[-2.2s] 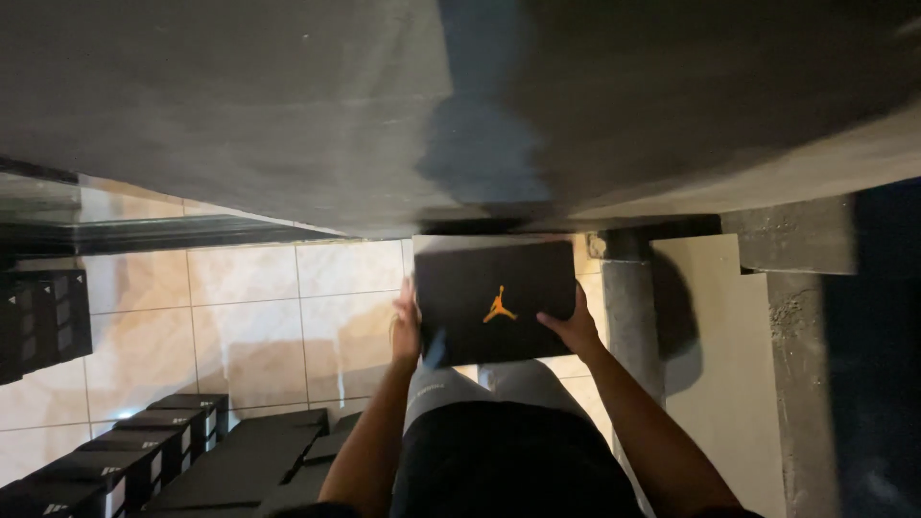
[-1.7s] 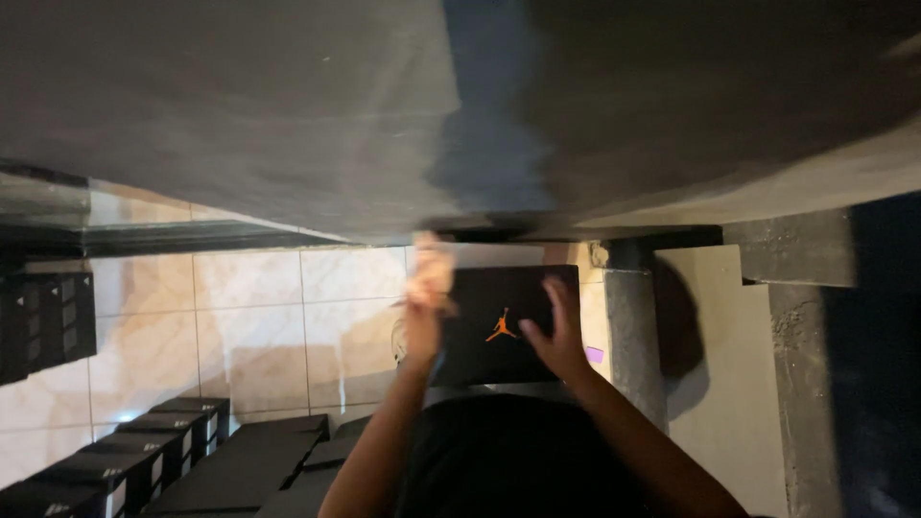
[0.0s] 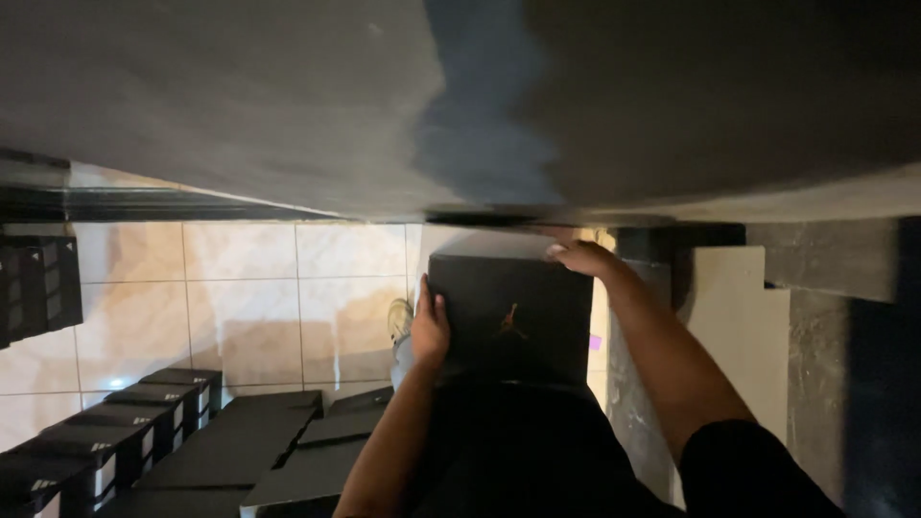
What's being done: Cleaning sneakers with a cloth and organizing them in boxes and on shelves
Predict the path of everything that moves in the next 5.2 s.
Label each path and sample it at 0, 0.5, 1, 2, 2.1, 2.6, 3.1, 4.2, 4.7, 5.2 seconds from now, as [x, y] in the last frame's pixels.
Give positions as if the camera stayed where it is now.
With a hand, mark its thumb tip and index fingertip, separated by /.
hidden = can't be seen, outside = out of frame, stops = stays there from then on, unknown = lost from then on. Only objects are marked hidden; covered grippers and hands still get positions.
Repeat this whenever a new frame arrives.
black Jordan shoebox: [509, 317] [510, 315] [518, 316] [513, 319] [518, 313] [519, 323] [512, 332] [524, 314] [526, 332] [553, 318]
pink cleaning cloth: [558, 250] [565, 295] [589, 304] [448, 383] [429, 389] [477, 342] hidden [464, 368] [538, 310] [516, 264]
left hand: [439, 298]/[424, 276] [437, 292]/[428, 270] [441, 293]/[432, 271] [442, 291]/[430, 268] [445, 290]/[432, 267] [474, 366]/[481, 330] [422, 293]/[428, 285] [431, 343]/[443, 327] [495, 301]/[496, 299] [459, 248]/[452, 221]
right hand: [556, 253]/[549, 250] [536, 311]/[542, 315] [580, 313]/[576, 293] [440, 376]/[451, 391] [423, 378]/[435, 395] [486, 325]/[473, 335] [548, 316]/[579, 296] [620, 329]/[650, 292] [564, 318]/[549, 332] [493, 264]/[497, 257]

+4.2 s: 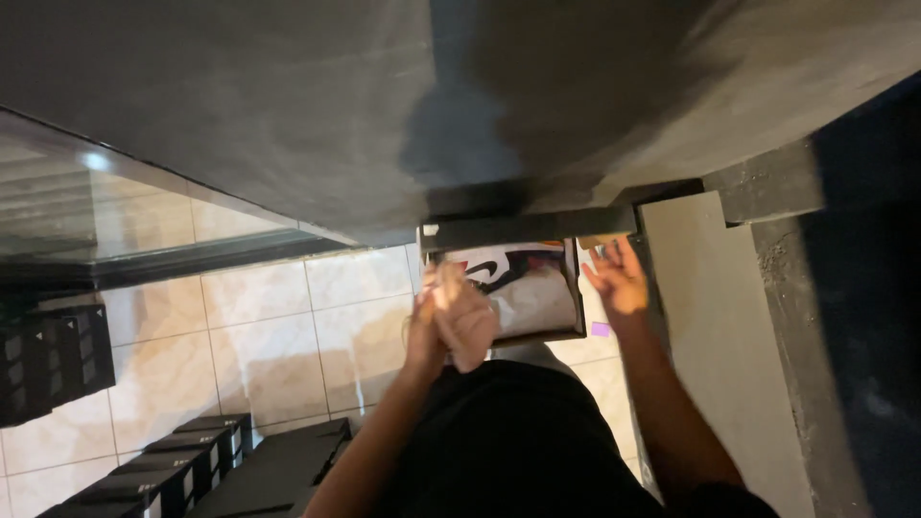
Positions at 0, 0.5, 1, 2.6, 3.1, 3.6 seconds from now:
black Jordan shoebox: [515, 279] [510, 269] [534, 262] [518, 267] [499, 275] [501, 267]
pink cleaning cloth: [465, 314] [521, 259] [498, 232] [553, 224] [597, 261] [586, 246]
red, black and white sneaker: [507, 269] [507, 269] [507, 269] [507, 269] [507, 269] [594, 209]
left hand: [433, 295]/[441, 283] [476, 237]/[483, 253] [444, 211]/[436, 197] [422, 222]/[424, 202] [504, 290]/[499, 267] [527, 257]/[529, 254]
right hand: [599, 272]/[618, 236] [545, 263]/[534, 275] [478, 235]/[481, 229] [532, 220]/[566, 214] [600, 266]/[614, 227] [591, 243]/[602, 202]

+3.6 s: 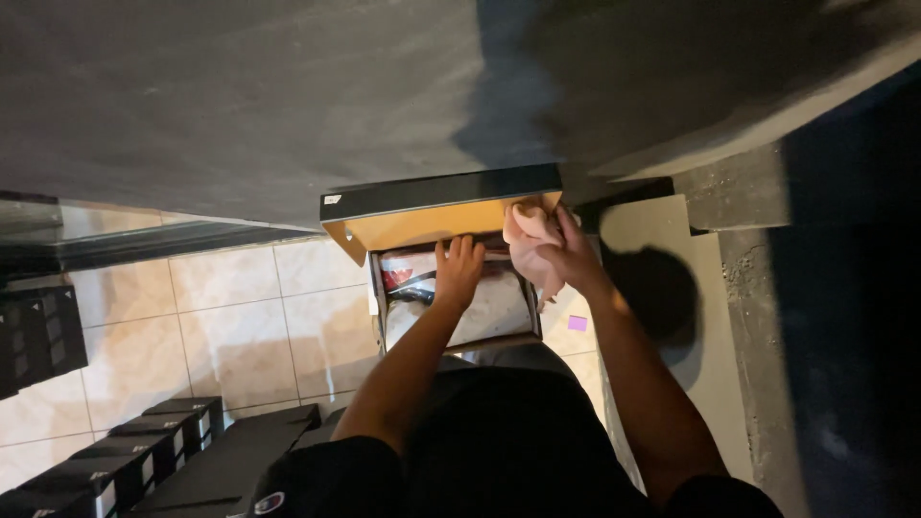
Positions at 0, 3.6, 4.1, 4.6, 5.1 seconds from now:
black Jordan shoebox: [449, 265] [379, 339] stops
pink cleaning cloth: [534, 248] [508, 354] [547, 327] [543, 374] [566, 287]
left hand: [476, 254]/[478, 252] [503, 274]/[521, 258] [510, 309]/[527, 263] [497, 328]/[514, 301] [461, 381]/[486, 331]
right hand: [538, 245]/[555, 197] [579, 333]/[582, 354] [569, 402]/[575, 344] [529, 421]/[522, 381] [591, 353]/[580, 266]

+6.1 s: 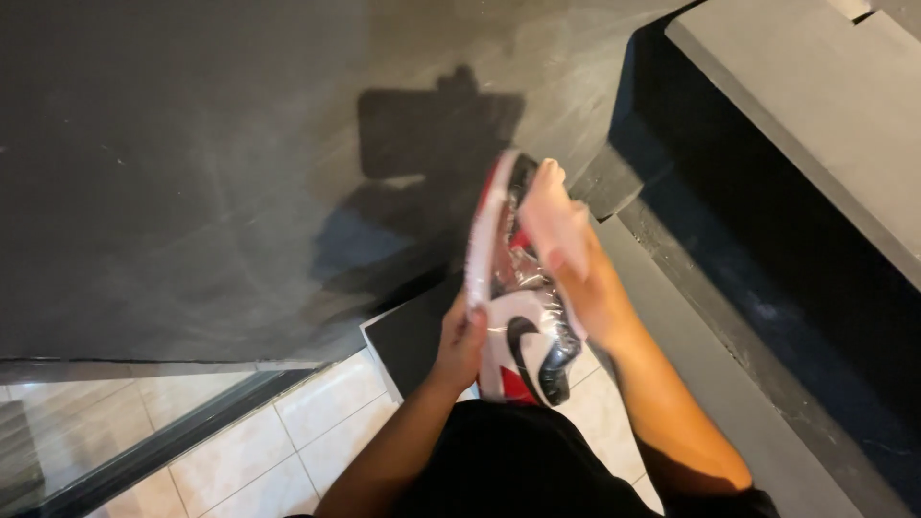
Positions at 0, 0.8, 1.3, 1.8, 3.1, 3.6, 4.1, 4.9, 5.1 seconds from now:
pink cleaning cloth: [551, 219] [554, 356] [612, 336] [627, 378] [524, 237] [519, 236] [602, 340] [567, 320] [542, 309]
red, black and white sneaker: [518, 285] [515, 262] [537, 256] [533, 261] [471, 342] [472, 332] [540, 288] [492, 331] [467, 318]
left hand: [476, 314]/[482, 269] [485, 281]/[482, 252] [501, 286]/[499, 249] [492, 278]/[513, 240] [415, 373]/[413, 309] [413, 343]/[420, 298] [521, 337]/[499, 280] [422, 321]/[416, 312] [406, 322]/[397, 318]
right hand: [542, 264]/[539, 224] [536, 405]/[532, 365] [635, 325]/[628, 288] [603, 386]/[637, 337] [508, 258]/[506, 223] [507, 314]/[521, 215] [580, 377]/[607, 295] [572, 298]/[549, 302] [536, 284]/[515, 286]

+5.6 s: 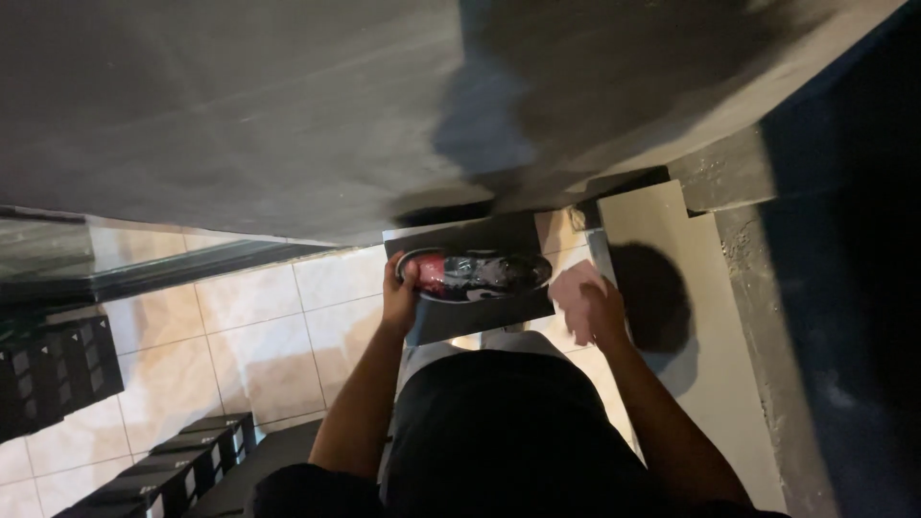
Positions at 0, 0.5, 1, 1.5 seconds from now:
black Jordan shoebox: [468, 282] [468, 282] [458, 269] [530, 320]
pink cleaning cloth: [577, 296] [549, 291] [535, 303] [603, 424]
red, black and white sneaker: [473, 275] [471, 272] [466, 282] [542, 297]
left hand: [410, 263]/[400, 254] [404, 289]/[393, 286] [394, 265]/[388, 266] [460, 236]/[465, 242]
right hand: [583, 285]/[585, 290] [548, 271]/[540, 265] [534, 292]/[522, 286] [617, 429]/[608, 423]

